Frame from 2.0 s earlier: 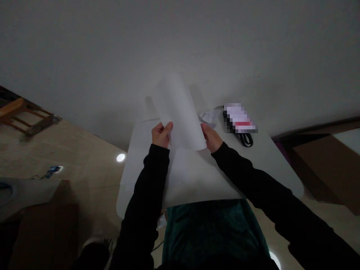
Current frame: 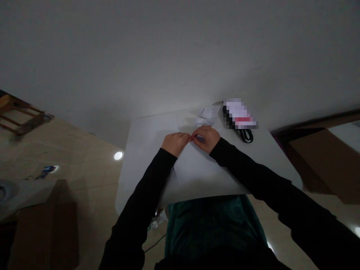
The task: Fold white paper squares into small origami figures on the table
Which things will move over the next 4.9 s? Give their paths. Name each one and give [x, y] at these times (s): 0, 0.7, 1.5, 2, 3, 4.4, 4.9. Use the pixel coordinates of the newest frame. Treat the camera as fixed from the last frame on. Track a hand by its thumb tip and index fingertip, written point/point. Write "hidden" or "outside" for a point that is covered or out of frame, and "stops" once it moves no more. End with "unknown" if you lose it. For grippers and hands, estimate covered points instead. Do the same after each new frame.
white paper sheet: [194, 158] [188, 152] [191, 154] [193, 157] hidden [186, 129] [195, 148]
left hand: [192, 140]/[191, 140] [175, 134]/[176, 135] [186, 137]/[185, 134] [189, 140]/[189, 139] [164, 121]/[167, 121] [172, 126]/[167, 119] [194, 138]/[196, 131]
right hand: [193, 139]/[192, 140] [220, 113]/[216, 113] [193, 133]/[194, 137] [193, 135]/[192, 139] unknown

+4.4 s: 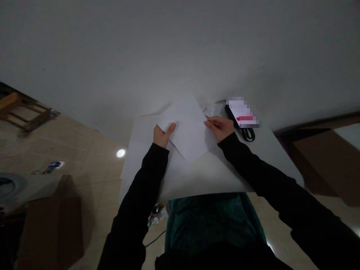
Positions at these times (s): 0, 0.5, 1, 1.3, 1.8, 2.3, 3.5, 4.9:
white paper sheet: [187, 127] [196, 146] [197, 151] [195, 149] [194, 148] [195, 153] [199, 117] [189, 130]
left hand: [173, 124]/[169, 117] [195, 136]/[197, 130] [197, 132]/[196, 133] [193, 131]/[192, 131] [190, 130]/[190, 131] [192, 135]/[192, 134] [177, 124]/[182, 118] [187, 127]/[186, 125]
right hand: [205, 121]/[206, 122] [202, 135]/[200, 135] [199, 131]/[198, 132] [204, 130]/[204, 130] [203, 127]/[200, 123] [198, 131]/[197, 135] [220, 110]/[221, 112] [201, 123]/[194, 124]

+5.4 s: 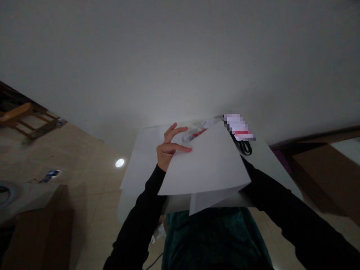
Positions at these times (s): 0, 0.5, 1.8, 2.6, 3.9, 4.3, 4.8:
white paper sheet: [205, 165] [196, 160] [203, 179] stops
left hand: [190, 156]/[189, 153] [171, 153]/[174, 164] [192, 151]/[193, 151] [196, 154]/[195, 152] [195, 154]/[196, 156] [194, 155]/[194, 156] [192, 157]/[190, 158]

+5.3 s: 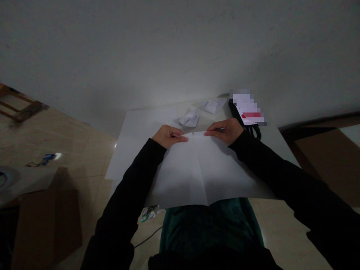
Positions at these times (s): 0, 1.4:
white paper sheet: [200, 168] [196, 150]
left hand: [188, 140]/[185, 141] [162, 126]/[159, 128]
right hand: [204, 133]/[206, 135] [213, 121]/[214, 122]

